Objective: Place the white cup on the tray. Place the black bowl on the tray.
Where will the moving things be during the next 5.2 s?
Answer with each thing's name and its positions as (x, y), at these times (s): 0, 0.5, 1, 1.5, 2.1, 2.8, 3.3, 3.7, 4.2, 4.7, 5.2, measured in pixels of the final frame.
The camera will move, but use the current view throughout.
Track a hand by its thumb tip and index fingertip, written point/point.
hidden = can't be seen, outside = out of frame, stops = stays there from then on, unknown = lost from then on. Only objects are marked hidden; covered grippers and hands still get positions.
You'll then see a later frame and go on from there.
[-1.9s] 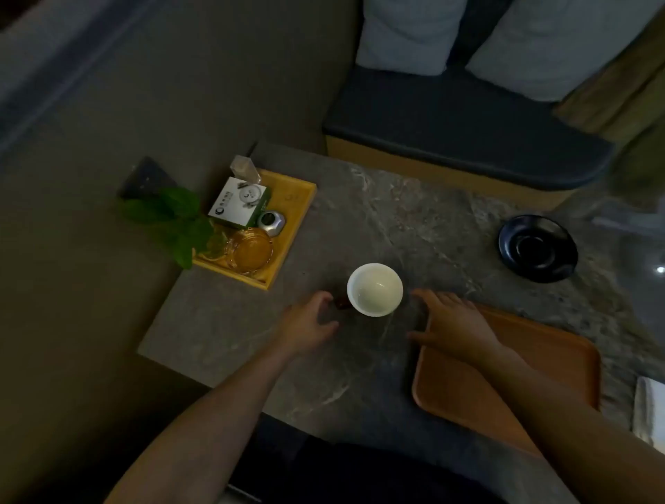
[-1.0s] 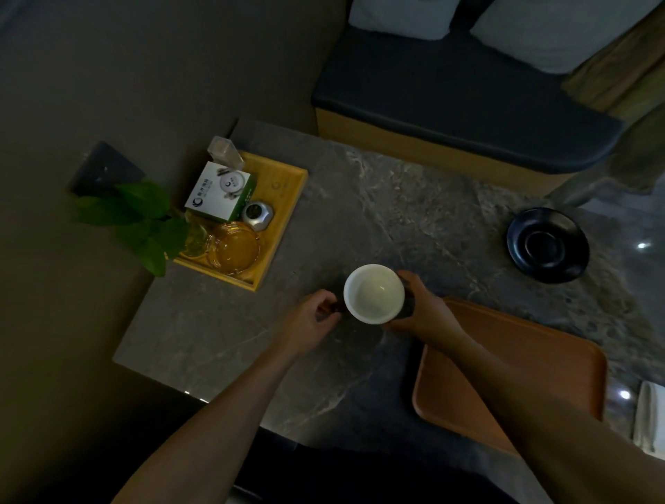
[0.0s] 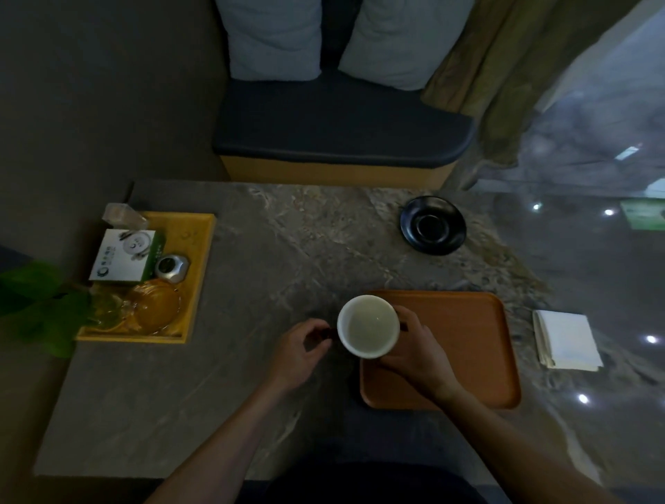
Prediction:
white cup with brown handle: (368, 326) (397, 321) stops
shallow black bowl: (432, 224) (432, 224) (432, 224) (432, 224) (432, 224) (432, 224) (432, 224) (432, 224) (434, 224) (453, 234) (495, 266)
left hand: (331, 343)/(332, 328) (358, 334)/(362, 320) (353, 328)/(354, 315) (354, 326)/(356, 313) (358, 325)/(353, 308) (378, 290)/(371, 289) (398, 256)/(389, 251) (403, 248)/(393, 206) (413, 246)/(407, 206) (427, 254)/(419, 215) (471, 293)/(465, 243)
right hand: (366, 357)/(388, 306) (396, 352)/(414, 303) (393, 346)/(411, 299) (395, 347)/(414, 300) (415, 345)/(425, 317) (501, 316)/(495, 300) (488, 270)/(485, 247) (461, 255)/(467, 213) (453, 247)/(456, 211) (470, 256)/(479, 217) (515, 298)/(526, 249)

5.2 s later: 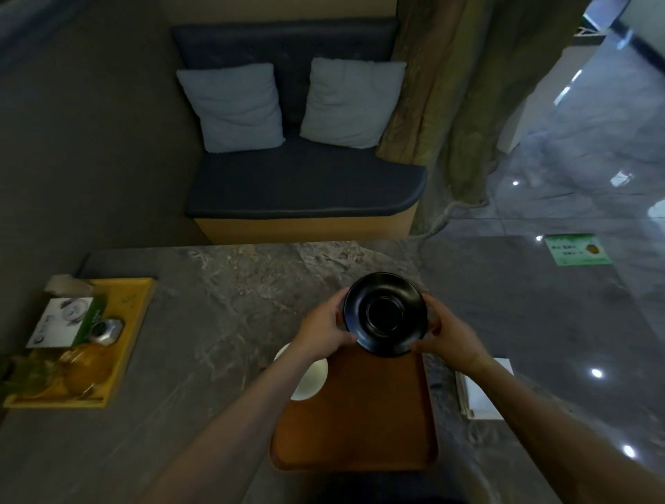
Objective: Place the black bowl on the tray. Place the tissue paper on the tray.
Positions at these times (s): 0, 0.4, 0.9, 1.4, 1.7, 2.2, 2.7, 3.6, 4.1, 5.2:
shallow black bowl: (384, 314) (400, 375) (378, 430) (356, 428) (351, 425) (349, 421) (348, 421) (360, 422) stops
left hand: (362, 342)/(358, 293) (380, 410)/(367, 353) (357, 467)/(335, 403) (333, 462)/(322, 403) (329, 461)/(320, 398) (328, 455)/(324, 397) (334, 449)/(325, 394) (345, 455)/(341, 446) (445, 444)/(430, 421) (471, 380)/(457, 353)
right hand: (406, 345)/(415, 295) (423, 411)/(425, 350) (403, 466)/(401, 395) (380, 461)/(384, 396) (374, 458)/(383, 393) (370, 454)/(381, 390) (367, 453)/(382, 389) (423, 445)/(427, 428) (547, 442)/(538, 421) (503, 391)/(496, 350)

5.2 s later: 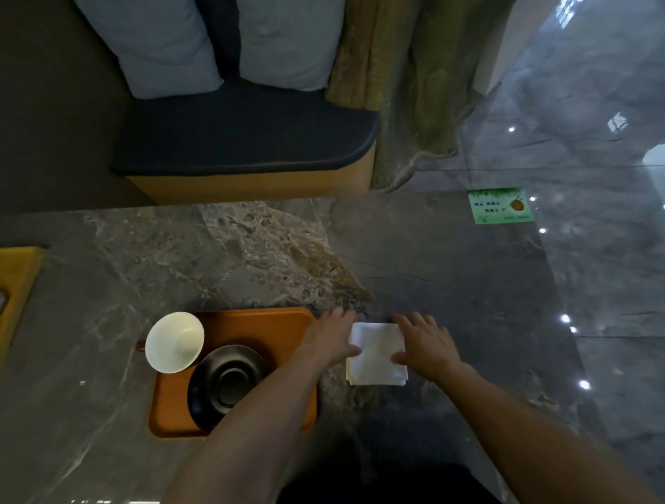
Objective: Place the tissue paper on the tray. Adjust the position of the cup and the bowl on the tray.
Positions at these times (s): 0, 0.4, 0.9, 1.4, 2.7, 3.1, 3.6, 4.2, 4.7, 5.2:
folded white tissue paper: (377, 353) (377, 356) (376, 367) (334, 374) (296, 341) (295, 339) stops
left hand: (359, 348)/(353, 320) (358, 350)/(355, 327) (357, 366)/(352, 347) (309, 371)/(296, 344) (268, 329)/(266, 312) (268, 325)/(264, 312) (259, 359)/(257, 345) (178, 445)/(176, 437) (133, 415)/(134, 393) (140, 364)/(144, 339)
right hand: (390, 358)/(392, 316) (389, 356)/(394, 326) (399, 367)/(403, 345) (352, 367)/(358, 341) (313, 334)/(322, 310) (306, 336)/(320, 307) (308, 358)/(316, 332) (238, 454)/(268, 395) (219, 405)/(229, 374) (179, 387)/(205, 328)

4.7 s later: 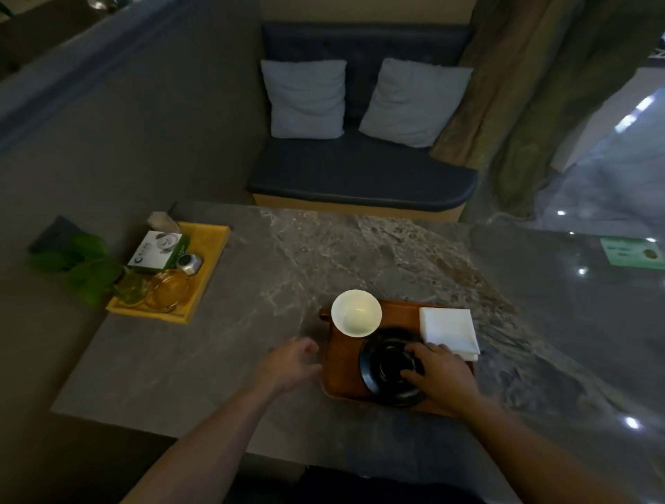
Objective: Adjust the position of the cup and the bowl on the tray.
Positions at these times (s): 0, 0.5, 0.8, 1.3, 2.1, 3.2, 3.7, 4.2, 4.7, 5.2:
left hand: (321, 367)/(317, 351) (323, 328)/(325, 308) (321, 317)/(325, 309) (321, 297)/(329, 289) (325, 291)/(334, 279) (323, 300)/(323, 295) (323, 305)/(322, 298) (323, 302)/(323, 296) (320, 326)/(317, 318) (369, 383)/(361, 349)
right hand: (402, 371)/(405, 347) (365, 349)/(385, 305) (357, 339)/(373, 298) (355, 333)/(376, 304) (352, 330)/(375, 296) (350, 326)/(370, 291) (350, 325)/(369, 285) (348, 324)/(368, 288) (407, 351)/(417, 328) (425, 398)/(436, 357)

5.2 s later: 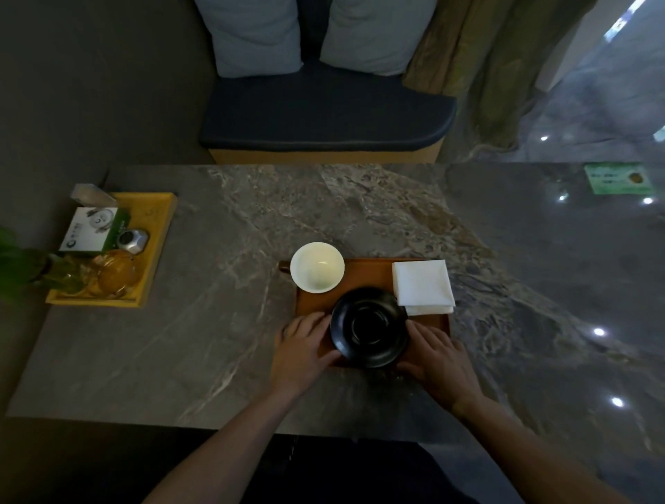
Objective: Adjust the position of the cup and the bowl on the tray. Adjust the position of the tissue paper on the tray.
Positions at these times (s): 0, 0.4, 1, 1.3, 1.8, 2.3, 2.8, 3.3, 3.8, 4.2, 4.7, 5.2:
shallow black bowl: (369, 327) (368, 327) (355, 327) (351, 328) (349, 329) (346, 329) (343, 330) (342, 330) (340, 321) stops
left hand: (340, 349)/(330, 315) (343, 349)/(330, 312) (327, 348)/(319, 309) (323, 348)/(316, 308) (322, 353)/(315, 306) (318, 355)/(313, 307) (315, 355)/(311, 308) (316, 347)/(311, 311) (357, 339)/(354, 318) (393, 331)/(385, 311) (407, 307)/(401, 285) (411, 306)/(410, 276)
right hand: (398, 359)/(409, 315) (395, 359)/(406, 316) (380, 366)/(393, 325) (375, 366)/(390, 327) (370, 362)/(387, 316) (366, 361)/(381, 322) (364, 364)/(378, 324) (365, 360)/(380, 322) (435, 346)/(440, 334) (462, 333)/(461, 317) (459, 314)/(453, 292) (444, 312)/(438, 280)

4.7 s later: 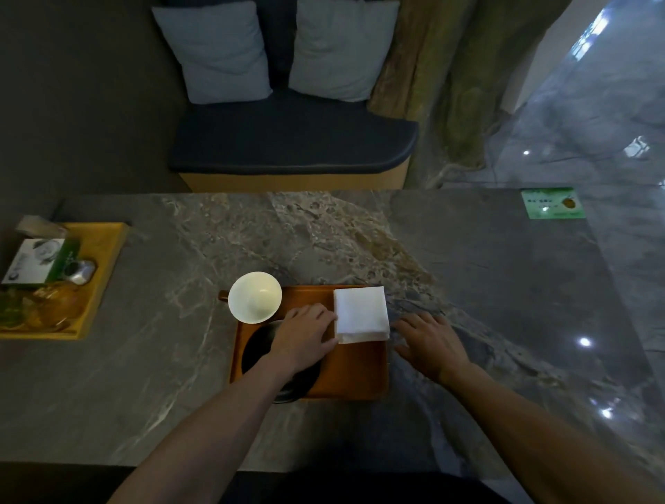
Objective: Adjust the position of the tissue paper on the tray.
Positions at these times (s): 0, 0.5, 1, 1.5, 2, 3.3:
left hand: (340, 336)/(338, 313) (348, 334)/(349, 304) (346, 336)/(347, 306) (342, 337)/(343, 310) (338, 335)/(340, 309) (337, 336)/(336, 317)
right hand: (392, 342)/(389, 320) (379, 340)/(375, 307) (378, 344)/(374, 313) (370, 347)/(368, 317) (366, 343)/(361, 312) (374, 347)/(369, 324)

